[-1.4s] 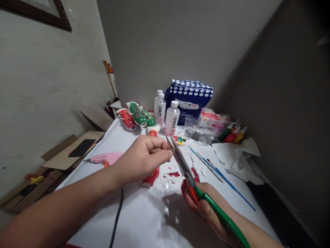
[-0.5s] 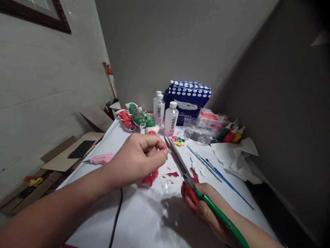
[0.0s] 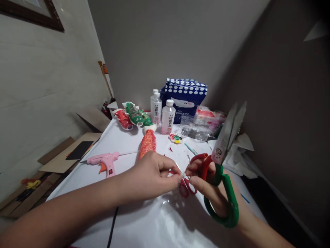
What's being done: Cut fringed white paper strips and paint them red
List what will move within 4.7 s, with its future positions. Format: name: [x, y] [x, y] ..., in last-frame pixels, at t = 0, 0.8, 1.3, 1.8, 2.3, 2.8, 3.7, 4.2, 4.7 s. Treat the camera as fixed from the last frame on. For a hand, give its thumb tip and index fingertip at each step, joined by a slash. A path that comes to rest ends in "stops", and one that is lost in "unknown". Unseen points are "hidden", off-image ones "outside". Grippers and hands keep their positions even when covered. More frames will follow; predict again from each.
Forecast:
large scissors with green and red handles: [219, 158] [202, 150] [201, 153] [188, 155] [188, 155] [190, 154] [187, 151] [188, 151] [197, 146]
left hand: [179, 177]/[178, 184] [173, 206]/[175, 203] [156, 237]/[175, 199] [147, 244]/[175, 201] [154, 243]/[176, 204] [158, 245]/[177, 203] outside/[176, 204] outside/[176, 204] outside/[171, 212]
right hand: [188, 175]/[189, 172] [207, 162]/[209, 163] [209, 162]/[210, 164] [193, 168]/[196, 166] [194, 168]/[194, 162] [195, 167]/[196, 164] [195, 165]/[194, 161] [195, 163]/[195, 158] [200, 158]/[198, 152]

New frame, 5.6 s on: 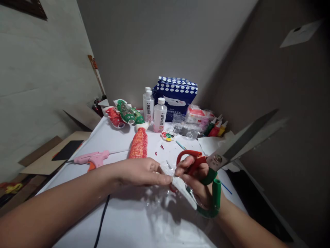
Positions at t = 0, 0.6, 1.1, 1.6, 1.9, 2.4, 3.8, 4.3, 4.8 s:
large scissors with green and red handles: [212, 163] [186, 156] [201, 152] [196, 161] [195, 164] [178, 169] [173, 178] stops
folded white paper strip: [181, 188] [162, 152] [161, 158] [153, 159] [153, 160] [125, 134] [133, 149] [135, 152] [135, 144]
left hand: [176, 183]/[161, 187] [162, 150]/[153, 160] [164, 157]/[154, 169] [171, 165]/[167, 181] [172, 169]/[167, 181] [145, 133]/[138, 152] [155, 145]/[148, 163] [157, 148]/[151, 162] [154, 147]/[144, 170]
right hand: [178, 174]/[182, 167] [171, 166]/[178, 166] [182, 160]/[184, 170] [173, 169]/[178, 174] [172, 170]/[178, 177] [181, 186]/[165, 185] [183, 199]/[163, 205] [189, 197]/[166, 201] [190, 199]/[173, 201]

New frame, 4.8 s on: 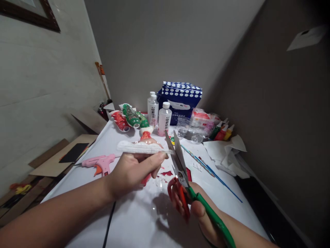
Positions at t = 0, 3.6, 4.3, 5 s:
folded white paper strip: [143, 148] [150, 131] [155, 137] [153, 137]
left hand: [163, 152]/[153, 175] [159, 146]/[154, 156] [162, 151]/[156, 160] [163, 150]/[154, 160]
right hand: [202, 207]/[183, 208] [189, 202]/[182, 210] [194, 203]/[180, 205] unknown

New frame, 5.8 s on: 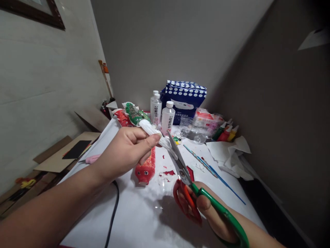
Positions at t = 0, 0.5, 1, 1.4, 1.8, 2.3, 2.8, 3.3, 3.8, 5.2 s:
folded white paper strip: [157, 136] [154, 134] [156, 138] [157, 138] [159, 140] [160, 141] [160, 139] [160, 139] [160, 141] [164, 140]
left hand: [160, 135]/[144, 160] [158, 139]/[145, 157] [161, 143]/[148, 158] [160, 142]/[148, 160] [161, 144]/[150, 166] [162, 144]/[151, 164] [170, 149]/[160, 160] [169, 149]/[164, 157] [171, 149]/[168, 156] [165, 144]/[158, 159]
right hand: [201, 201]/[191, 211] [213, 208]/[183, 203] [206, 199]/[183, 204] [206, 199]/[189, 207] [204, 195]/[184, 204] [213, 205]/[178, 199] [212, 201]/[177, 202] [215, 205]/[178, 207] [201, 196]/[184, 204] [204, 201]/[179, 204]

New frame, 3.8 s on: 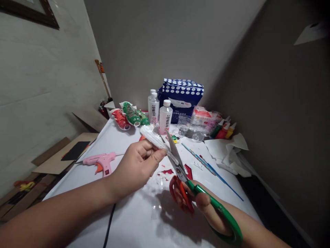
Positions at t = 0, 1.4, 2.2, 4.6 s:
folded white paper strip: [157, 141] [161, 140] [158, 143] [164, 146]
left hand: [168, 150]/[165, 156] [163, 144]/[156, 159] [161, 147]/[154, 165] [167, 151]/[155, 165]

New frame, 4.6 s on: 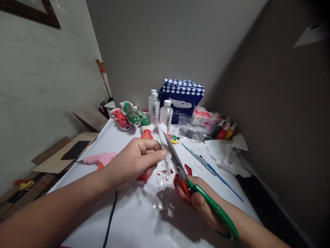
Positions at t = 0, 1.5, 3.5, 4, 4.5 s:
folded white paper strip: [165, 145] [166, 154] [168, 152] [167, 159] [167, 160]
left hand: [168, 150]/[156, 164] [165, 148]/[158, 164] [163, 146]/[155, 157] [165, 150]/[158, 170] [164, 151]/[154, 175]

